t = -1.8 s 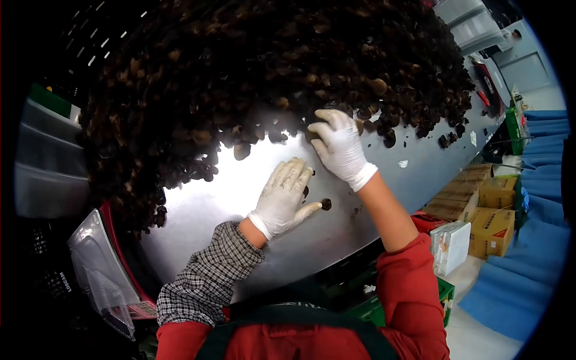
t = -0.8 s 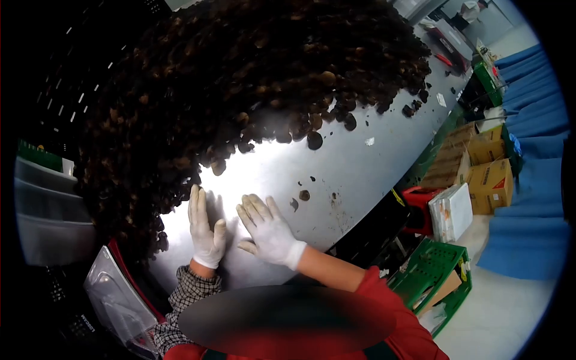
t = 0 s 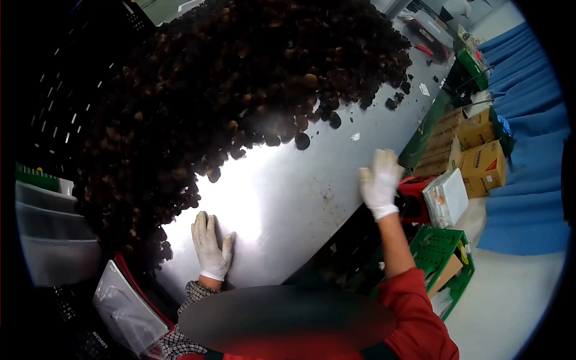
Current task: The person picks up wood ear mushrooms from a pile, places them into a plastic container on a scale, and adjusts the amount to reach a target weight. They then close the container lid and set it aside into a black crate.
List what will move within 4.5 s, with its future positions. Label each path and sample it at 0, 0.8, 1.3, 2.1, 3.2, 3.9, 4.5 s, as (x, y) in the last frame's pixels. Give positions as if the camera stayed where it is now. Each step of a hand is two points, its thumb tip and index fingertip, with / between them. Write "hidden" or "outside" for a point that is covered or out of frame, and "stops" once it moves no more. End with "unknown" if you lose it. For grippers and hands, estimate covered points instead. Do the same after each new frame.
left hand: (230, 236)/(211, 217) (226, 235)/(211, 218) (224, 236)/(211, 219) (226, 235)/(210, 220) (181, 257)/(155, 251) (193, 280)/(173, 274) (146, 241)/(124, 241)
right hand: (361, 170)/(380, 148) (325, 133)/(339, 106) (343, 142)/(355, 118) (415, 164)/(428, 158) (195, 197)/(173, 193) (168, 224)/(147, 222) (164, 208)/(145, 197)

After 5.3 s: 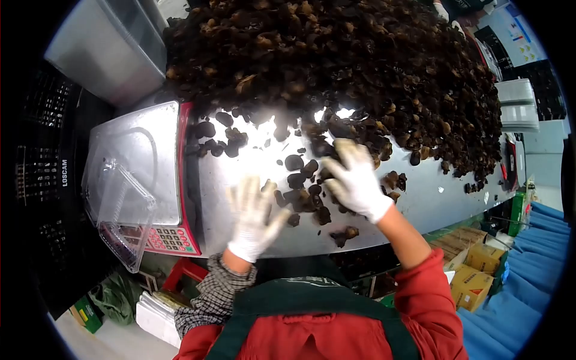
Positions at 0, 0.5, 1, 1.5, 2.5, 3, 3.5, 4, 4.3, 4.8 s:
handful of wood ear mushrooms: hidden hidden hidden hidden hidden hidden hidden hidden (388, 173) (379, 165)
left hand: (282, 212)/(272, 181) (294, 199)/(286, 172) (318, 215)/(319, 177) (313, 219)/(308, 176) (314, 167)/(319, 143) (346, 204)/(351, 178) (386, 163)/(394, 125) (384, 175)/(394, 134) (381, 220)/(399, 172) (380, 176)/(385, 160)
right hand: (330, 180)/(328, 160) (335, 228)/(341, 203) (341, 206)/(348, 179) (410, 177)/(420, 159) (383, 166)/(388, 160) (440, 253)/(449, 243) (405, 184)/(427, 166) (410, 190)/(427, 171) (406, 196)/(418, 173) (407, 189)/(416, 173)

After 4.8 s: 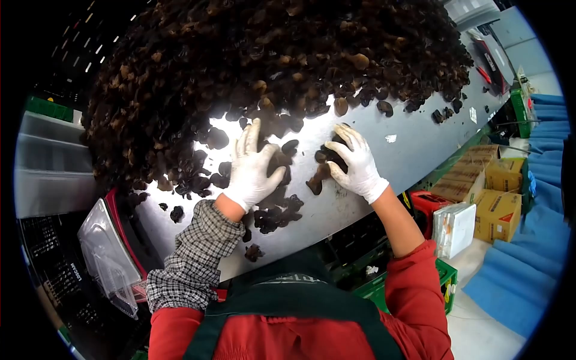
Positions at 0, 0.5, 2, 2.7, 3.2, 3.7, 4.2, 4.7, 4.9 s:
handful of wood ear mushrooms: (273, 157) (270, 156) (195, 170) (98, 285) (110, 277) stops
handful of wood ear mushrooms: (335, 153) (330, 151) (265, 165) (104, 270) (114, 273) stops
small bunch of wood ear mushrooms: hidden hidden hidden hidden hidden (149, 241) (191, 228) (218, 223) (229, 221)
small bunch of wood ear mushrooms: hidden hidden hidden hidden hidden (214, 220) (224, 205) (301, 237) (297, 236)
left hand: (281, 169)/(277, 148) (273, 158)/(270, 142) (164, 154)/(177, 146) (85, 290)/(84, 285) (89, 298)/(84, 290) (162, 270)/(156, 259) (206, 236)/(194, 218) (211, 217)/(208, 214) (230, 226)/(228, 216)
right hand: (328, 165)/(328, 141) (323, 161)/(322, 141) (268, 146)/(247, 142) (90, 277)/(87, 273) (93, 249)/(93, 241) (252, 245)/(249, 233) (221, 224)/(215, 212) (316, 222)/(299, 230) (283, 238)/(285, 227)

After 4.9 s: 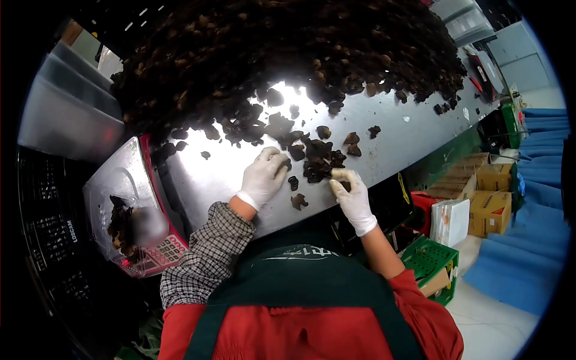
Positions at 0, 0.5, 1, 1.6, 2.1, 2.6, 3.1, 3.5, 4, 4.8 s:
small bunch of wood ear mushrooms: (285, 164) (268, 158) (318, 164) (152, 216) (120, 232) stops
small bunch of wood ear mushrooms: (342, 184) (335, 148) (345, 168) (227, 169) (124, 219) stops
few wood ear mushroom pieces: hidden hidden hidden hidden hidden (268, 228) (281, 205) (312, 175) (287, 138) (114, 235)
left hand: (286, 169)/(285, 159) (276, 161)/(273, 155) (315, 178)/(316, 171) (144, 226)/(138, 216) (117, 247)/(101, 230) (89, 289)/(82, 281) (94, 282)/(91, 274) (94, 278)/(93, 268) (99, 278)/(99, 268) (105, 291)/(102, 283)
right hand: (331, 184)/(333, 173) (331, 148)/(333, 134) (344, 172)/(345, 160) (225, 185)/(206, 173) (125, 235)/(102, 218) (233, 197)/(225, 180) (282, 207)/(282, 197) (304, 176)/(306, 168) (284, 143)/(290, 133) (111, 255)/(95, 240)

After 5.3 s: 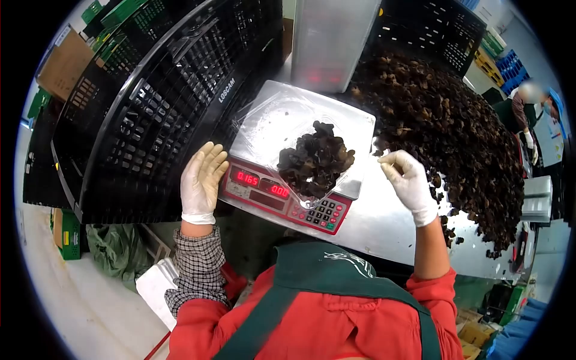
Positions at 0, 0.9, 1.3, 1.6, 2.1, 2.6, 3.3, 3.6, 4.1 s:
clear plastic clamshell container: (304, 155) (321, 155) (312, 156) (317, 147) hidden (209, 16) hidden hidden hidden
left hand: (198, 151)/(211, 143) (308, 207)/(310, 175) (286, 193)/(277, 182) (281, 192)/(276, 192) unknown
right hand: (382, 168)/(381, 164) (390, 140)/(378, 136) (359, 166)/(356, 171) (364, 173)/(367, 170) (396, 128)/(377, 96) (464, 248)/(460, 244) (409, 266)/(407, 262) (411, 289)/(409, 287) (438, 247)/(441, 241)

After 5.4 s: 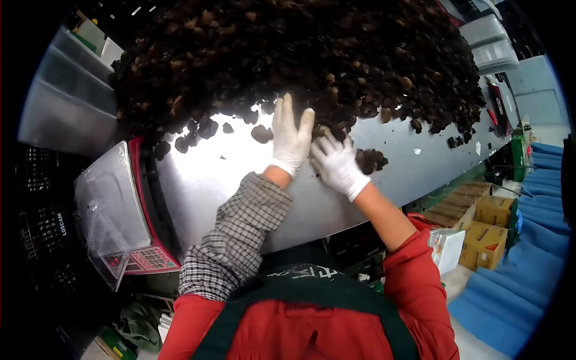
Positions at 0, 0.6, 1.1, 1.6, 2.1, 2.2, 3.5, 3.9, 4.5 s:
left hand: (311, 111)/(286, 97) (294, 155)/(277, 132) (225, 133)/(195, 122) (203, 160)/(177, 150) (183, 148)/(157, 145) (210, 136)/(184, 128) (248, 181)/(211, 150) (235, 207)/(196, 175) (215, 207)/(207, 192)
right hand: (314, 161)/(313, 144) (293, 162)/(292, 137) (249, 186)/(251, 151) (277, 200)/(278, 172) (236, 196)/(228, 169) (234, 176)/(233, 147) (262, 113)/(277, 89) (255, 198)/(248, 183) (271, 176)/(266, 164)

